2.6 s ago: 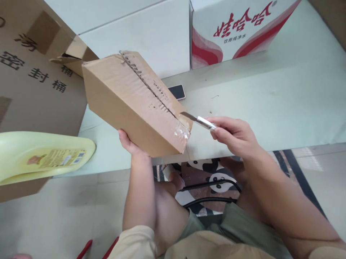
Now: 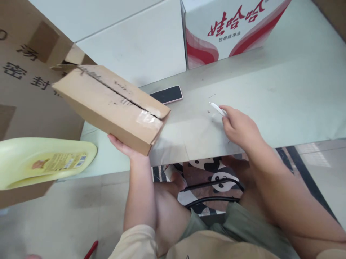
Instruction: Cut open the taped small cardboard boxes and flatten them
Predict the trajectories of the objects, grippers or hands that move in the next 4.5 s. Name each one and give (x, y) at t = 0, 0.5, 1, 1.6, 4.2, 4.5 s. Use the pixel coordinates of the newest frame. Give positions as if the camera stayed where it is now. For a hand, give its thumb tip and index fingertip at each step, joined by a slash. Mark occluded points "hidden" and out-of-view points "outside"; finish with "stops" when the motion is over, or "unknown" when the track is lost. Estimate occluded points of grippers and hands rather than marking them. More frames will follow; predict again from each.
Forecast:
small brown cardboard box: (112, 108) (138, 111) (160, 115) (192, 89) (163, 127) (156, 120)
white utility knife: (218, 109) (214, 115) (219, 126) stops
right hand: (223, 119)/(218, 109) (208, 123)/(204, 115) (193, 135)/(192, 113) (216, 120)/(226, 90) (225, 113)/(213, 117) (218, 113)/(219, 104)

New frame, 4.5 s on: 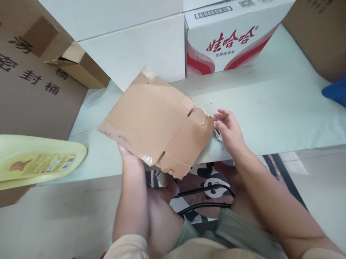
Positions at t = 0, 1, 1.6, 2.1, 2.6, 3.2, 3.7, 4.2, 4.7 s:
small brown cardboard box: (157, 124) (339, 61) (296, 25) (287, 44) stops
small brown cardboard box: (82, 68) (82, 68) (82, 68) (82, 68) (101, 90) (130, 124) (152, 138) (154, 134) (160, 137)
left hand: (123, 124)/(133, 125) (137, 125)/(143, 126) (132, 124)/(139, 126) (99, 137)/(104, 138) (92, 136)/(98, 136) (60, 154)/(67, 153) (94, 130)/(98, 121) (93, 134)/(111, 139) (127, 126)/(130, 122)
right hand: (215, 121)/(215, 112) (326, 98)/(337, 104) (244, 82)/(245, 74) (106, 115)/(99, 109) unknown

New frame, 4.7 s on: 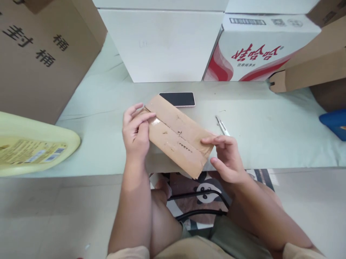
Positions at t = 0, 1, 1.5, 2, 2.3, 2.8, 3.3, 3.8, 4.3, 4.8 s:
small brown cardboard box: (176, 137) (173, 97) (173, 104) (157, 95) (158, 97) (157, 95) (161, 97) (156, 93) (143, 90) (144, 92)
white utility knife: (222, 127) (222, 127) (222, 127) (218, 125) (214, 128) (213, 129) (212, 138) (213, 136) (208, 141) (221, 121)
left hand: (148, 120)/(151, 115) (154, 113)/(164, 119) (156, 118)/(165, 116) (143, 116)/(155, 110) (152, 117)/(158, 108) (153, 118)/(159, 108) (153, 118)/(159, 109) (152, 118)/(158, 107) (141, 114)/(154, 105) (141, 113)/(156, 104)
right hand: (210, 159)/(213, 144) (216, 161)/(212, 131) (227, 141)/(220, 127) (223, 133)/(221, 131) (224, 136)/(217, 130) (222, 139)/(215, 133) (221, 143)/(213, 137) (221, 143)/(215, 136) (219, 146)/(210, 142) (227, 133)/(220, 123)

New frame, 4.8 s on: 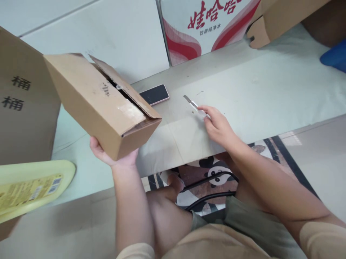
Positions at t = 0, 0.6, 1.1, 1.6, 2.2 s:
small brown cardboard box: (103, 106) (164, 106) (168, 104) (165, 111) (139, 110)
white utility knife: (196, 106) (206, 92) (204, 89) (195, 100) (210, 102)
left hand: (88, 134)/(108, 118) (136, 126)/(149, 123) (144, 123)/(139, 116) (186, 147)/(162, 116) (106, 133)/(101, 121)
right hand: (205, 118)/(195, 110) (198, 146)/(191, 106) (203, 124)/(196, 102) (193, 132)/(189, 108) (202, 117)/(207, 96)

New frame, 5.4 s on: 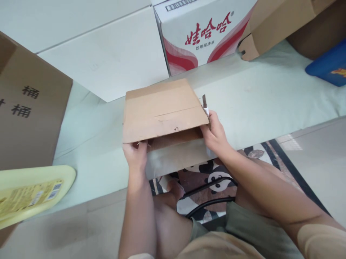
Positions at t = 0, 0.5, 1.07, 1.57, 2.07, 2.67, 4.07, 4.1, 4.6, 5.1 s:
small brown cardboard box: (164, 114) (179, 112) (174, 124) (176, 133) (158, 151) (168, 160) (169, 163) (169, 162) (166, 155) (172, 130)
white utility knife: (206, 108) (226, 94) (224, 104) (220, 100) (212, 119) (219, 113) (212, 113) (210, 115) (215, 112) (233, 107)
left hand: (146, 135)/(140, 131) (133, 136)/(132, 126) (115, 139)/(132, 134) (124, 139)/(137, 131) unknown
right hand: (200, 121)/(199, 114) (215, 113)/(214, 100) (209, 130)/(211, 113) (209, 120)/(210, 112) (223, 129)/(202, 123) (203, 121)/(212, 127) (202, 120)/(203, 118) (200, 121)/(202, 118) (200, 118)/(202, 120) (214, 110)/(212, 111)

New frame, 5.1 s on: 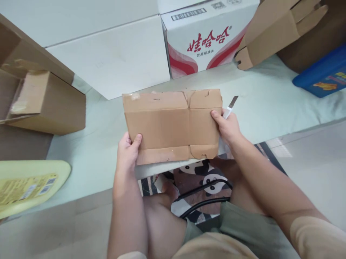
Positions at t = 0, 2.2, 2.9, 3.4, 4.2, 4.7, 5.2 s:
small brown cardboard box: (173, 127) hidden (260, 17) (245, 30) stops
small brown cardboard box: (46, 103) (46, 103) (46, 103) (46, 103) (24, 135) (136, 150) (148, 132)
white utility knife: (229, 109) hidden (272, 34) (143, 46) (75, 120) (212, 155) (207, 129)
left hand: (142, 134)/(139, 131) (154, 123)/(156, 126) (152, 124)/(154, 126) (117, 138)/(124, 138) (37, 178)/(39, 177) (90, 138)/(104, 125) (113, 129)/(116, 126)

